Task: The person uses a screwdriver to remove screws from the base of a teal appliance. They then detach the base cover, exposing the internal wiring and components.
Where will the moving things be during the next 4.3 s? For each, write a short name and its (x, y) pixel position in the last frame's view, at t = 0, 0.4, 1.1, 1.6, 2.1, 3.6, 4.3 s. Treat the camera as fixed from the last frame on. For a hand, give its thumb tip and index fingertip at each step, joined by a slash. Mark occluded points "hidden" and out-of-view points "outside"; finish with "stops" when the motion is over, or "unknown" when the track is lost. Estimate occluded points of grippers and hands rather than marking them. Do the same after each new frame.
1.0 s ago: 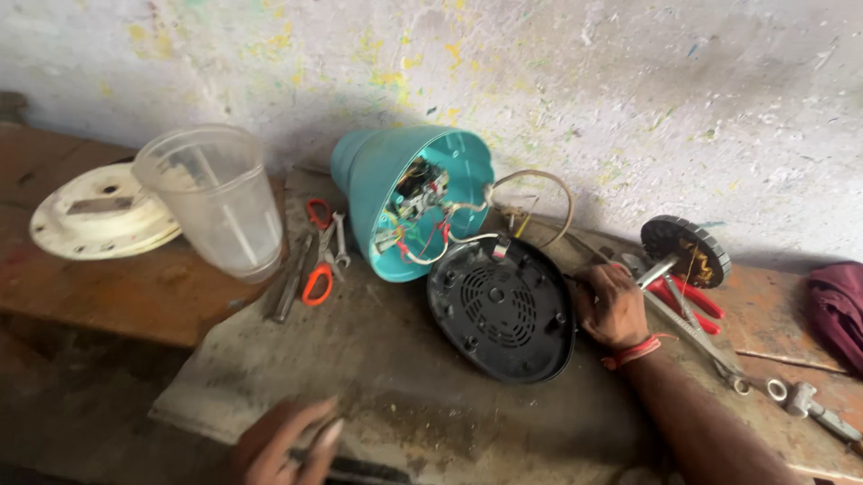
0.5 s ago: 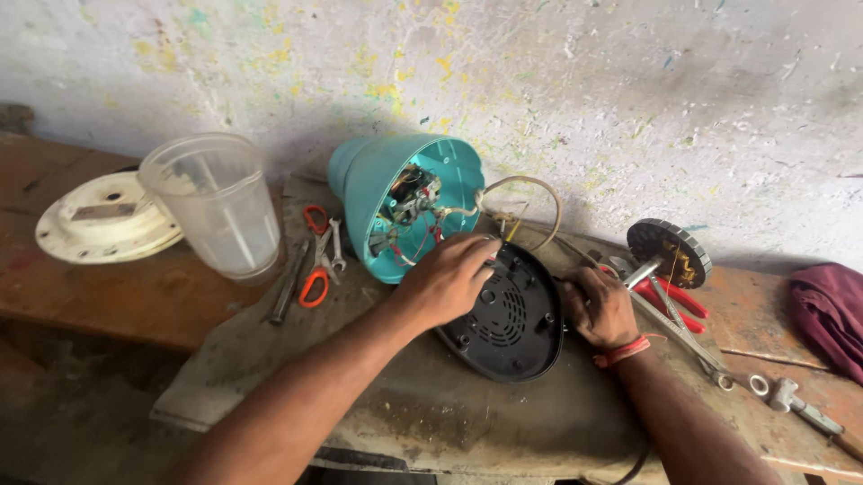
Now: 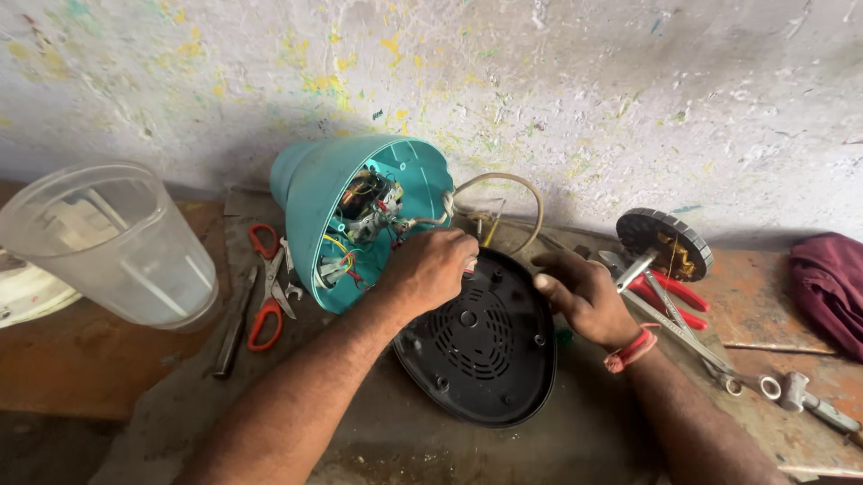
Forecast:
black vented base cover: (476, 338) (482, 322) (484, 328) (476, 339) (472, 346) (456, 343) (449, 340)
left hand: (463, 258)/(468, 257) (468, 239)/(472, 232) (482, 242)/(488, 236) (482, 256)/(480, 248) (487, 256)/(474, 254) (479, 264)/(479, 255) (481, 266)/(478, 257)
right hand: (538, 278)/(536, 263) (553, 208)/(482, 213) (545, 210)/(481, 223) (542, 217)/(488, 239) (538, 221)/(494, 248) (516, 238)/(508, 266) (511, 247)/(496, 266)

